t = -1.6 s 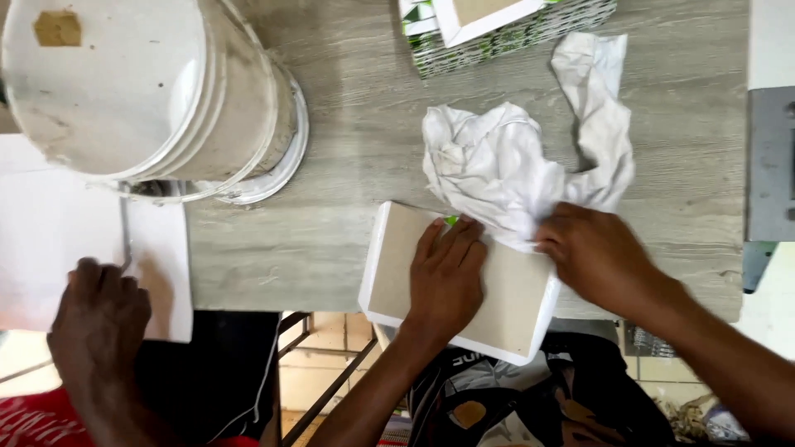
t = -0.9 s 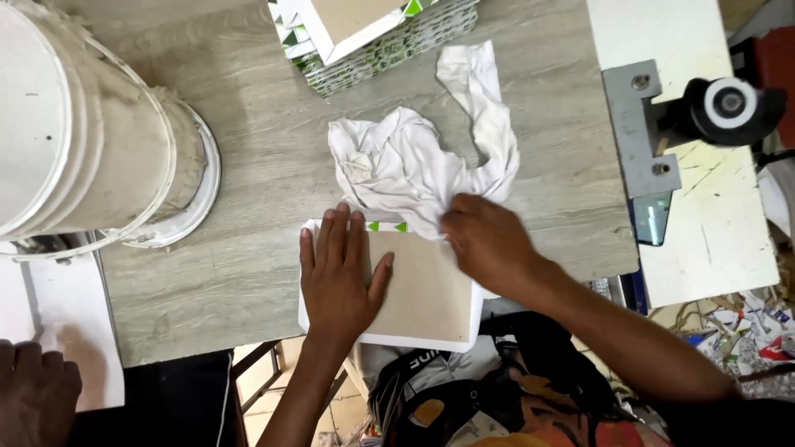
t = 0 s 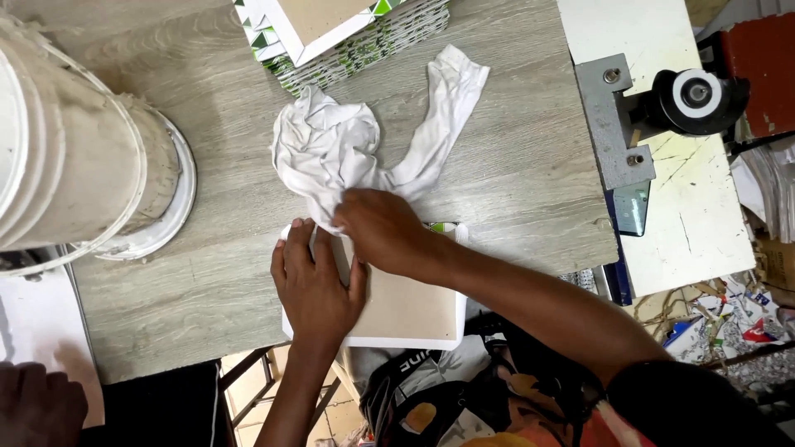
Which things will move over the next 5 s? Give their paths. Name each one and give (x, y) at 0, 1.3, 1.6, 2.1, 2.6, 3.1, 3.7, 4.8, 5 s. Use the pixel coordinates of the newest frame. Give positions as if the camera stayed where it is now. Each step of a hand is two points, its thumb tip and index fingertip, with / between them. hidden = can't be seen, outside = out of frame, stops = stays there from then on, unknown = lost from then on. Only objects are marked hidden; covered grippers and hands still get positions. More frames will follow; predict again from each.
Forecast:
white cloth rag: (354, 155) (366, 157) (362, 153) (413, 161) (361, 166) (428, 141) (425, 130) stops
left hand: (358, 255)/(326, 225) (322, 263)/(322, 237) (319, 266)/(325, 240) (316, 264)/(326, 247) (308, 273)/(316, 250) (405, 280)/(366, 220) (393, 277)/(376, 240) (385, 281)/(348, 255) (388, 283)/(347, 255)
right hand: (349, 228)/(349, 232) (377, 227)/(386, 227) (365, 222)/(360, 218) (439, 223)/(441, 227) (397, 218)/(407, 233) (451, 193)/(445, 184) (388, 242)/(381, 237) (356, 241)/(366, 247) (359, 242)/(367, 247)

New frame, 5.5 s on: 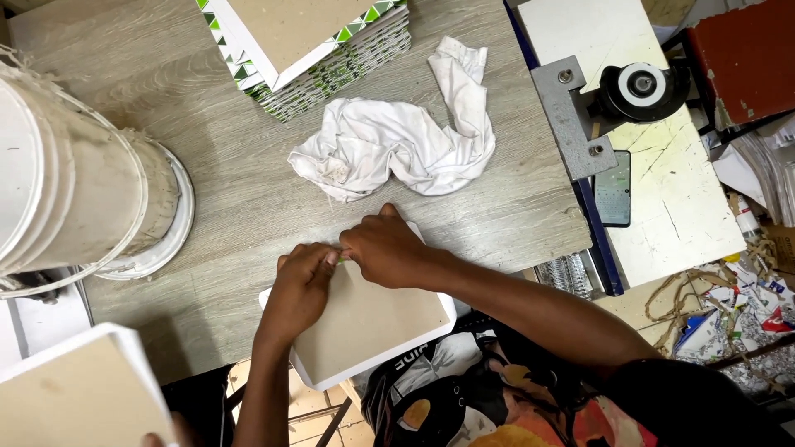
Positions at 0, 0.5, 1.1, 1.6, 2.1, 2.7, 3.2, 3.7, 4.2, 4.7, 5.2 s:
cardboard panel with green-patterned paper edges: (358, 302) (346, 258) (303, 244) (338, 264) (399, 303) (374, 266) (373, 277) (366, 278) (365, 281) stops
white cloth rag: (399, 139) (399, 139) (399, 139) (399, 139) (399, 139) (399, 139) (386, 139) (384, 164) (373, 173) (368, 186) (374, 188)
left hand: (340, 251)/(347, 265) (280, 232)/(281, 259) (270, 305)/(254, 309) (327, 332)/(316, 325) (329, 301)/(337, 279) (335, 246)/(346, 216) (368, 255)/(384, 225) (350, 255)/(335, 218) (337, 256)/(327, 228) (341, 263)/(332, 235) (339, 261)/(332, 237)
right hand: (351, 250)/(359, 260) (384, 320)/(375, 309) (415, 261)/(407, 241) (416, 261)/(394, 214) (420, 249)/(378, 245) (417, 240)/(402, 214) (403, 204)/(389, 198) (417, 230)/(411, 238) (416, 227)/(417, 237) (427, 228)/(417, 235) (631, 192)/(620, 179)

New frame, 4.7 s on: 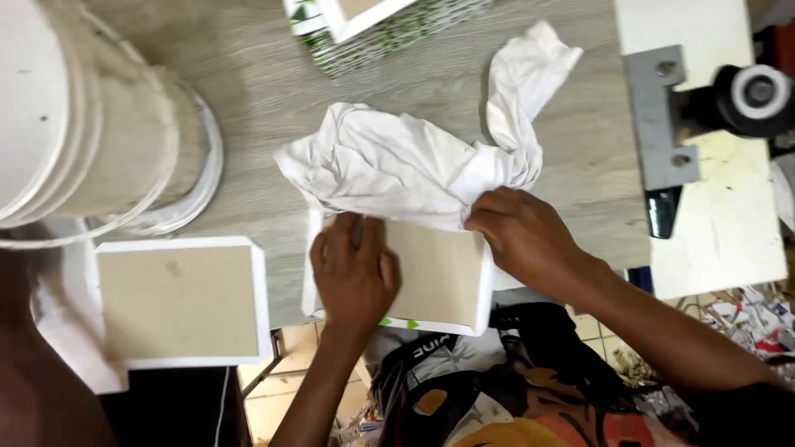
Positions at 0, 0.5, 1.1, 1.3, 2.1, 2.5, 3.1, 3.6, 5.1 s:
white cloth rag: (420, 168) (424, 170) (424, 170) (424, 170) (424, 170) (424, 170) (424, 170) (424, 170) (387, 162)
right hand: (481, 225)/(467, 230) (689, 207)/(680, 191) (677, 207)/(661, 195) (683, 213)/(671, 194) (667, 226)/(649, 216) (693, 227)/(679, 213) (668, 226)/(652, 213) (691, 225)/(681, 209) (402, 221)/(409, 227)

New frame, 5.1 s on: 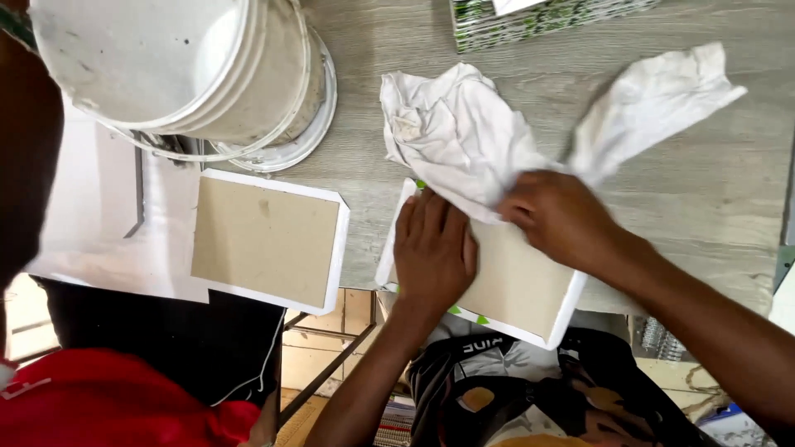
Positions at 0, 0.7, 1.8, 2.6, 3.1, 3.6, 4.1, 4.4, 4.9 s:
cardboard panel with green-patterned paper edges: (482, 264) (481, 261) (481, 264) (445, 275) (452, 290) (464, 281) (444, 283) (450, 286) (447, 296)
white cloth rag: (509, 149) (529, 158) (580, 147) (570, 120) stops
left hand: (467, 227)/(462, 202) (421, 231)/(430, 208) (425, 321)/(434, 348) (356, 304)/(380, 326) (360, 268)/(381, 293) (368, 252)/(392, 257) (349, 244)/(377, 248) (345, 259)/(375, 257) (360, 242)/(358, 278)
right hand: (503, 212)/(508, 220) (567, 226)/(569, 232) (626, 182)/(620, 179) (480, 255)/(512, 291) (499, 200)/(500, 227) (487, 187)/(473, 201) (468, 192)/(448, 194) (494, 181)/(487, 219) (472, 213)/(459, 222)

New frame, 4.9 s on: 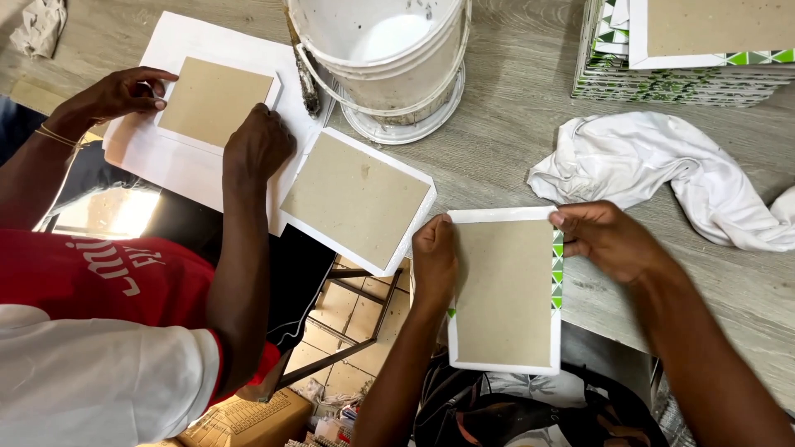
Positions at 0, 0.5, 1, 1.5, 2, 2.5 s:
cardboard panel with green-patterned paper edges: (503, 291) (519, 245) (488, 262) (484, 263) (483, 247) (480, 256)
white cloth rag: (667, 158) (667, 158) (680, 146) (629, 181) (627, 199) (642, 211)
left hand: (447, 217)/(438, 245) (506, 222)/(493, 163) (517, 237)/(547, 214) (514, 231)/(527, 231) (501, 222)/(524, 223) (504, 228)/(524, 228)
right hand: (553, 221)/(536, 227) (572, 169)/(579, 192) (585, 181)/(578, 161) (535, 206)/(542, 211) (551, 234)/(556, 242) (570, 258)/(570, 260)

